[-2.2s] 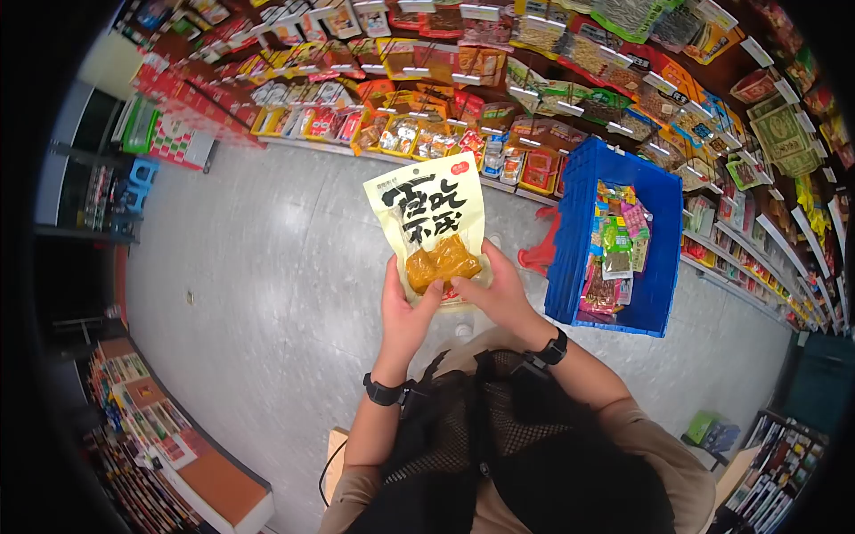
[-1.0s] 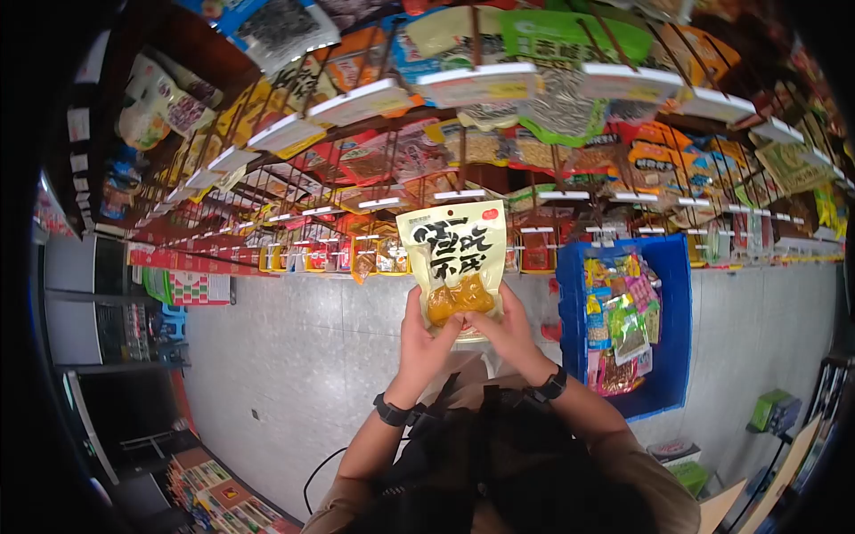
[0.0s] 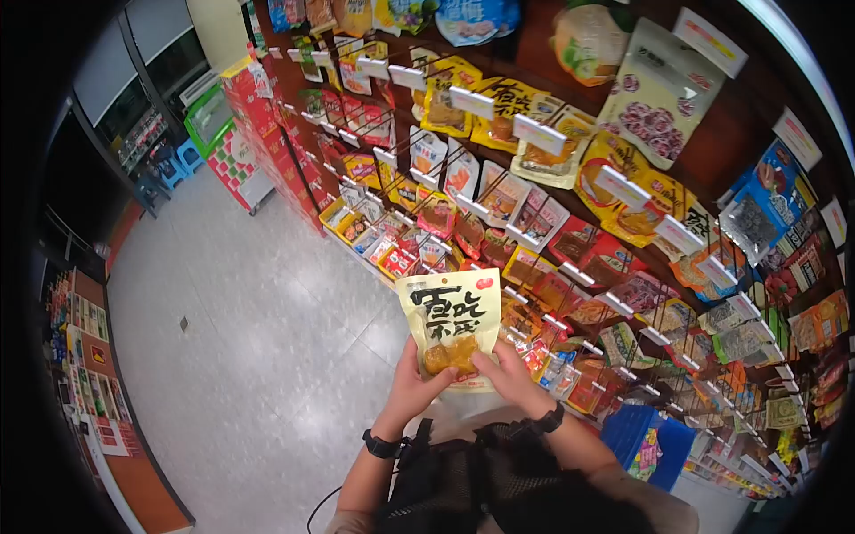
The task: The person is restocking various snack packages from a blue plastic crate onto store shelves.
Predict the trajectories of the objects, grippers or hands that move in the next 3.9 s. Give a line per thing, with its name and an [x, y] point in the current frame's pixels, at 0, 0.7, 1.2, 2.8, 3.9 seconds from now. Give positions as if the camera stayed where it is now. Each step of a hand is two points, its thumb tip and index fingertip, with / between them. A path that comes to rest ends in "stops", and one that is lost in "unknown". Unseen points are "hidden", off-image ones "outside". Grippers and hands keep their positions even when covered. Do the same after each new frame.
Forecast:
cream snack pouch with black lettering: [452, 328] [316, 274] hidden [352, 153] [385, 143]
left hand: [455, 369]/[436, 326] [287, 275]/[300, 267] [212, 214]/[223, 211] [325, 126]/[341, 138] [363, 109]/[377, 123]
right hand: [473, 357]/[466, 340] [322, 275]/[338, 282] [221, 233]/[224, 228] [136, 273]/[149, 289] [412, 175]/[407, 168]

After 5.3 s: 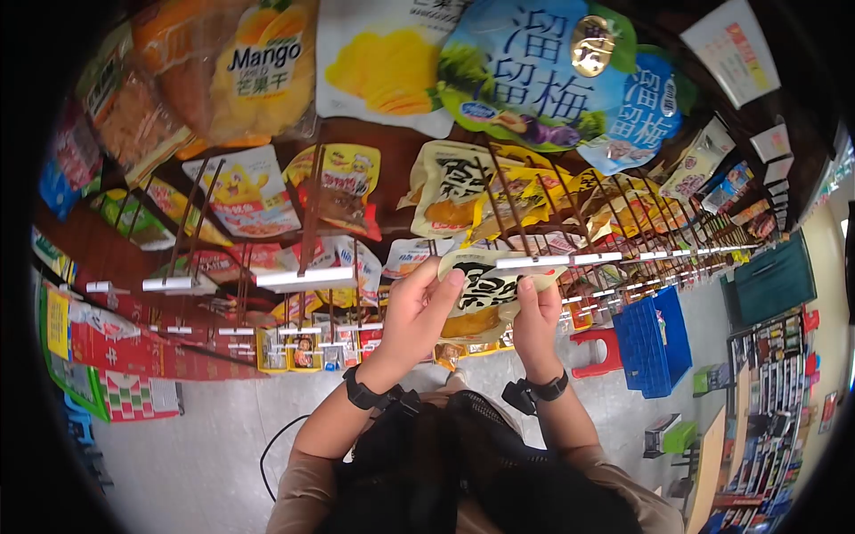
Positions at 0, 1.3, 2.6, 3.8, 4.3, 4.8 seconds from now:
cream snack pouch with black lettering: [481, 291] [462, 200] stops
green raisin bag: hidden hidden [708, 347] [706, 335] [719, 357] [701, 450]
left hand: [458, 276]/[463, 277] [476, 350]/[474, 345] [655, 409]/[652, 409] [683, 349]/[678, 355] [699, 372]/[691, 370] [683, 456]/[673, 455]
right hand: [524, 281]/[519, 271] [533, 395]/[524, 391] [690, 433]/[684, 435] [699, 350]/[693, 347] [701, 372]/[695, 364] [683, 434]/[676, 434]

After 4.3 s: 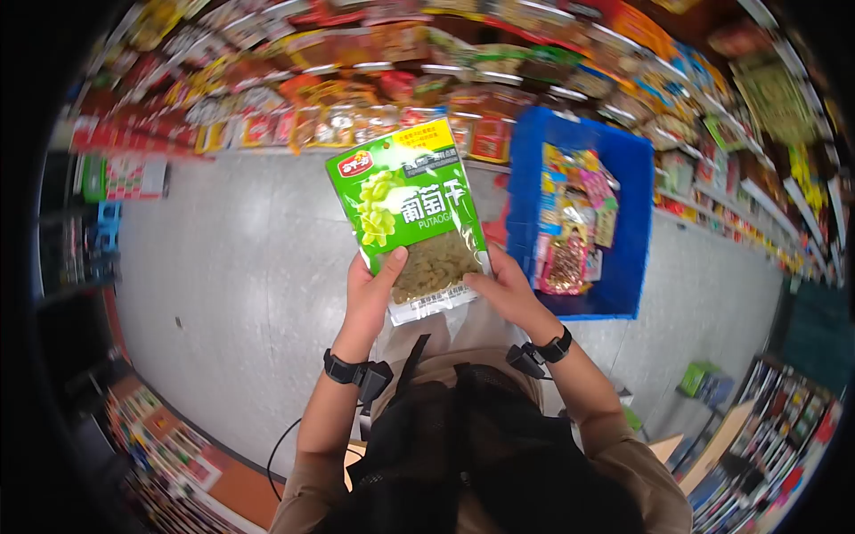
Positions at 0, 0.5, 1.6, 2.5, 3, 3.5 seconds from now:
green raisin bag: [412, 220] [143, 328] [67, 227] [76, 143] hidden hidden
left hand: [401, 249]/[400, 234] [182, 334]/[186, 318] [98, 233]/[103, 227] [91, 155]/[91, 149] unknown
right hand: [466, 277]/[460, 242] [214, 311]/[208, 294] [87, 209]/[87, 188] [87, 138]/[87, 130] [82, 118]/[81, 114] [79, 117]/[76, 115]

